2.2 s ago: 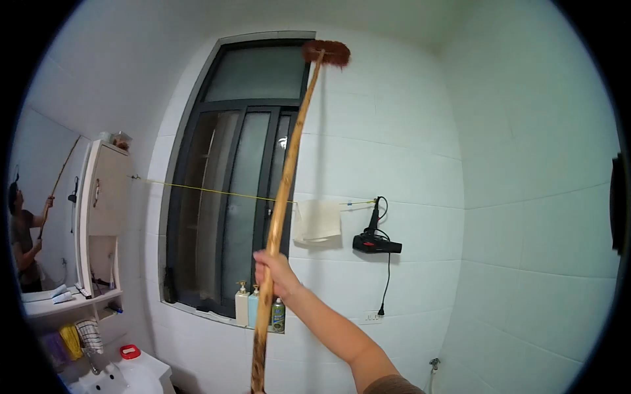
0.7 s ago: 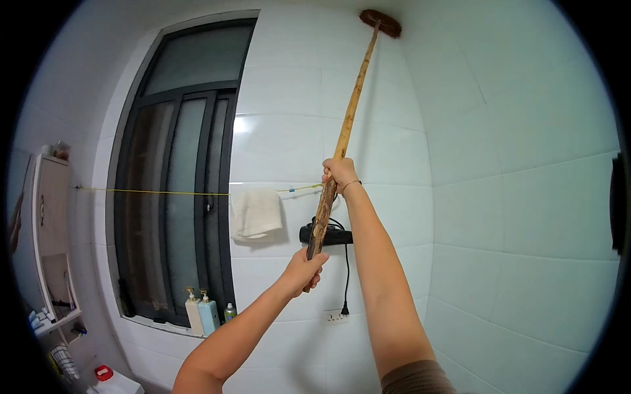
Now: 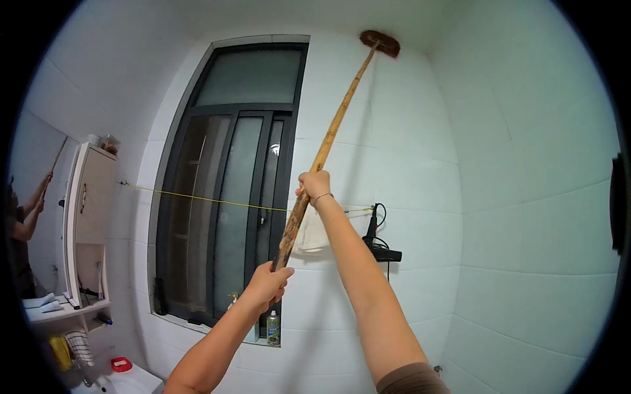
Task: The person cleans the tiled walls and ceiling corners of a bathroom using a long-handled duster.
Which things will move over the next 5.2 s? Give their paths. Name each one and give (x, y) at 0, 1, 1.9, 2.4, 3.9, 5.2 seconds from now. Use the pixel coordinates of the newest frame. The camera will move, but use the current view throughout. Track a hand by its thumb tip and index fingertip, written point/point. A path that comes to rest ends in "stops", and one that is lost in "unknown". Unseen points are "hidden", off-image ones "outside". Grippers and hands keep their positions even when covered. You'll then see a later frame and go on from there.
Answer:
long wooden-handled duster with brown head: (329, 136) (269, 159) (371, 153) (379, 157) (262, 145) hidden
left hand: (293, 271)/(285, 274) (234, 359)/(226, 361) (334, 289)/(327, 289) (328, 284)/(322, 284) outside unknown
right hand: (300, 177)/(303, 180) (239, 225)/(247, 223) (346, 183)/(348, 186) (355, 183)/(357, 185) (232, 206)/(237, 208) unknown

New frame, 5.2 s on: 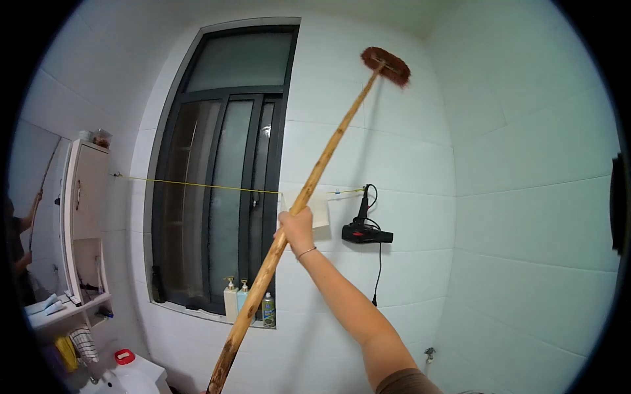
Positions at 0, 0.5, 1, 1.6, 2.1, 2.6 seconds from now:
long wooden-handled duster with brown head: hidden hidden (367, 161) (405, 180) hidden hidden

